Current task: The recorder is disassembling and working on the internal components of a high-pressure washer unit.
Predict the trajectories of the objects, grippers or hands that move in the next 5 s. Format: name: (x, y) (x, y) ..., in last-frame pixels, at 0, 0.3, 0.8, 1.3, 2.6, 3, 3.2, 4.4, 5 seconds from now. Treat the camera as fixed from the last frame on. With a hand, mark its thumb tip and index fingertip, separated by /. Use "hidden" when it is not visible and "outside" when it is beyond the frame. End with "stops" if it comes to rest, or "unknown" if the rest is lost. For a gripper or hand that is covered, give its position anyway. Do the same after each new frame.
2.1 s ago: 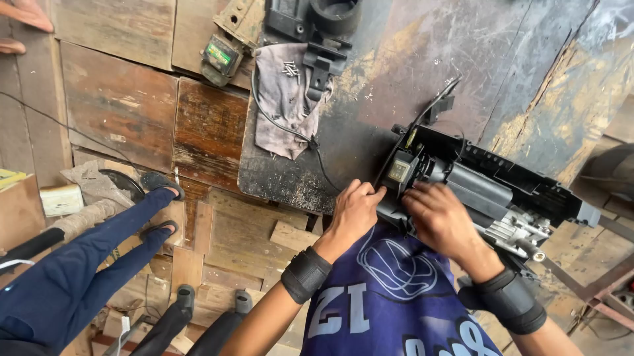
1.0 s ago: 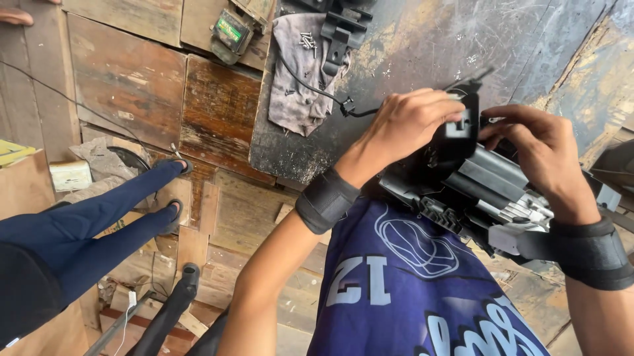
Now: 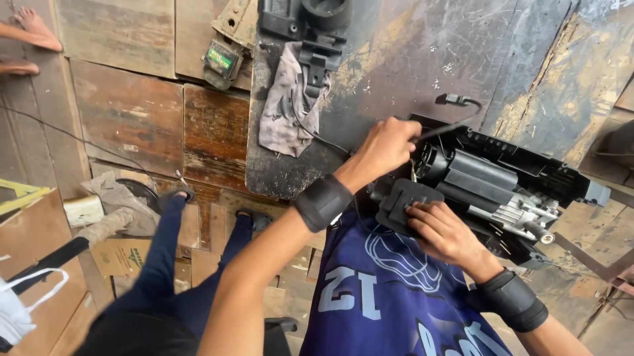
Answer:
black switch box: (406, 205) (409, 202) (463, 213) (448, 219) (436, 192) (419, 182) (424, 197) (423, 190) (422, 190)
black power cord with strain relief: (451, 126) (503, 127) (350, 145) (363, 105) (466, 69) (407, 95) (457, 97) (467, 113) (490, 117)
thin black connecting cable: (322, 140) (322, 140) (322, 140) (322, 140) (414, 238) (432, 209) (475, 225) stops
left hand: (412, 143)/(416, 137) (448, 161)/(453, 153) (367, 198)/(367, 202) (383, 110)/(391, 103) (448, 319)/(450, 321) (499, 270)/(500, 265) (412, 239)/(382, 210) (440, 217)/(410, 164) (381, 156)/(384, 144)
right hand: (421, 235)/(412, 217) (407, 233)/(412, 202) (460, 231)/(483, 208) (457, 254)/(457, 224) (452, 169)/(467, 167) (427, 176)/(432, 177) (454, 185)/(466, 182) (431, 202)/(428, 159) (432, 204)/(441, 166)

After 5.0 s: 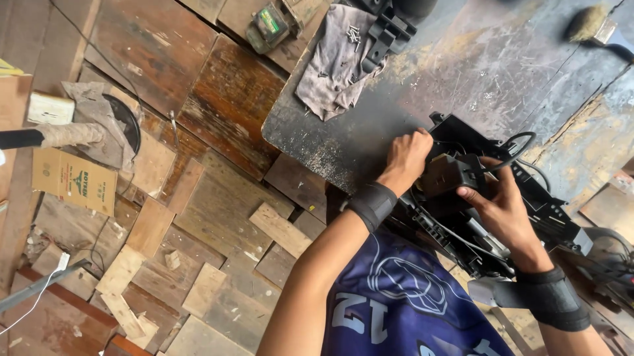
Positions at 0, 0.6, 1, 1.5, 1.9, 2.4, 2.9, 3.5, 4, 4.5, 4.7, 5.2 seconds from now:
black switch box: (451, 178) (443, 177) (435, 166) (440, 164) (443, 164) (441, 166) (445, 164) (448, 165) (439, 170) (441, 167) stops
black power cord with strain relief: (525, 138) (514, 141) (521, 146) (510, 133) stops
left hand: (411, 147)/(418, 138) (418, 150)/(420, 150) (422, 163)/(416, 156) (425, 165)/(430, 155) (421, 156)/(420, 153) (414, 163)/(414, 161) (415, 175)/(423, 154) (419, 175)/(420, 165) (434, 167)/(430, 141) (436, 165)/(428, 155) (439, 166)/(436, 152) (442, 163)/(437, 155)
right hand: (461, 190)/(477, 160) (451, 160)/(462, 169) (445, 147)/(459, 164) (448, 165)/(455, 171) (452, 169)/(457, 174) (451, 172)/(454, 177) (433, 172)/(442, 184) (436, 171)/(444, 189) (440, 177)/(437, 188) (444, 174)/(442, 182) stops

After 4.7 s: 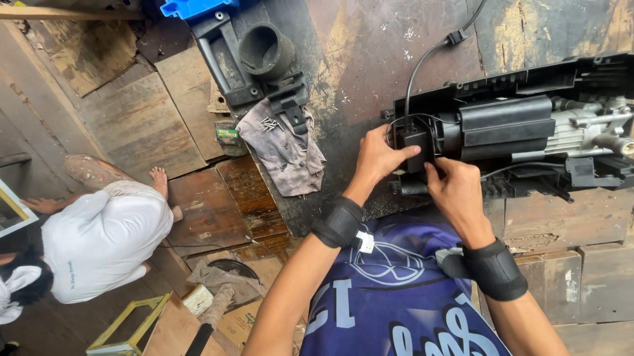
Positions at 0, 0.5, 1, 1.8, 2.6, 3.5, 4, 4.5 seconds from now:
black switch box: (417, 148) (418, 146) (415, 148) (414, 148) (412, 147) (429, 181) (408, 144) (406, 156)
left hand: (416, 149)/(403, 134) (415, 145)/(405, 138) (411, 141)/(397, 136) (411, 140)/(385, 125) (411, 148)/(398, 150) (417, 160)/(376, 149) (404, 159)/(399, 155) (410, 160)/(408, 150)
right hand: (428, 163)/(435, 170) (426, 159)/(431, 165) (423, 173)/(436, 159) (420, 172)/(424, 168) (425, 190)/(440, 184) (275, 161)/(272, 167) (267, 174)/(270, 178) (429, 210)/(433, 195)

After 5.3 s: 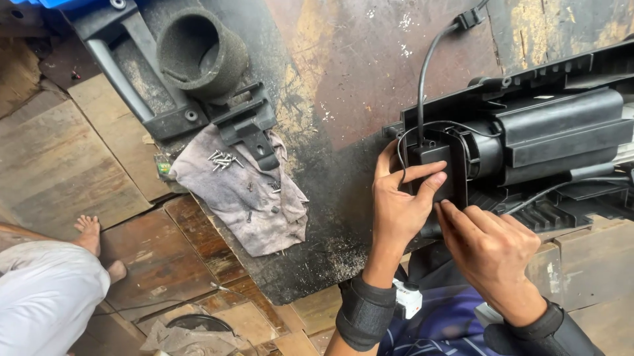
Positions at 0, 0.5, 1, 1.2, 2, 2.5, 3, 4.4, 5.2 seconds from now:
black switch box: (434, 170) (430, 171) (428, 169) (432, 177) (495, 184) hidden hidden (443, 178) (445, 172)
small black screw: hidden hidden hidden hidden hidden hidden hidden (459, 231) (450, 205)
left hand: (444, 177)/(440, 163) (438, 176)/(435, 162) (437, 172)/(432, 158) (442, 181)/(434, 164) (499, 188)/(493, 178) (461, 201)/(458, 189) (386, 178)/(383, 169) (437, 197)/(446, 170) (441, 193)/(449, 167)
right hand: (440, 209)/(446, 205) (439, 211)/(444, 208) (445, 210)/(448, 208) (462, 229)/(465, 221) (511, 266)/(527, 255) (347, 239)/(357, 230) (308, 225)/(317, 216) (466, 244)/(472, 234) (446, 210)/(453, 204)

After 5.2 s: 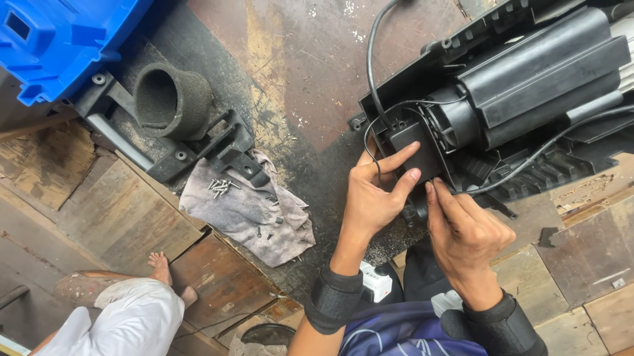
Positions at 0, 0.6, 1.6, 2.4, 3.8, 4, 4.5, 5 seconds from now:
black switch box: (416, 150) (415, 150) (409, 161) (410, 155) (335, 175) (316, 206) (436, 202) (388, 191)
pressure washer body with motor and pump: (535, 84) (535, 84) (535, 84) (535, 84) (535, 84) (535, 84) (573, 127) (544, 100)
left hand: (417, 171)/(418, 145) (420, 171)/(419, 144) (428, 189)/(419, 149) (436, 191)/(428, 164) (338, 198)/(331, 178) (313, 193)/(315, 185) (457, 227)/(429, 189) (412, 224)/(377, 181)
right hand: (429, 186)/(434, 179) (435, 189)/(440, 183) (411, 136)/(415, 123) (412, 133)/(426, 129) outside outside outside/(623, 93) outside

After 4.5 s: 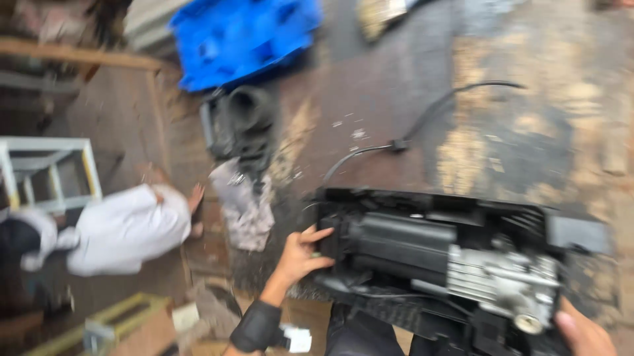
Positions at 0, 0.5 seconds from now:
black switch box: (332, 240) (303, 210)
pressure washer body with motor and pump: (441, 259) (396, 217)
left hand: (331, 263)/(334, 231) (304, 237)/(302, 201)
right hand: (566, 311)/(553, 289) (536, 264)/(516, 263)

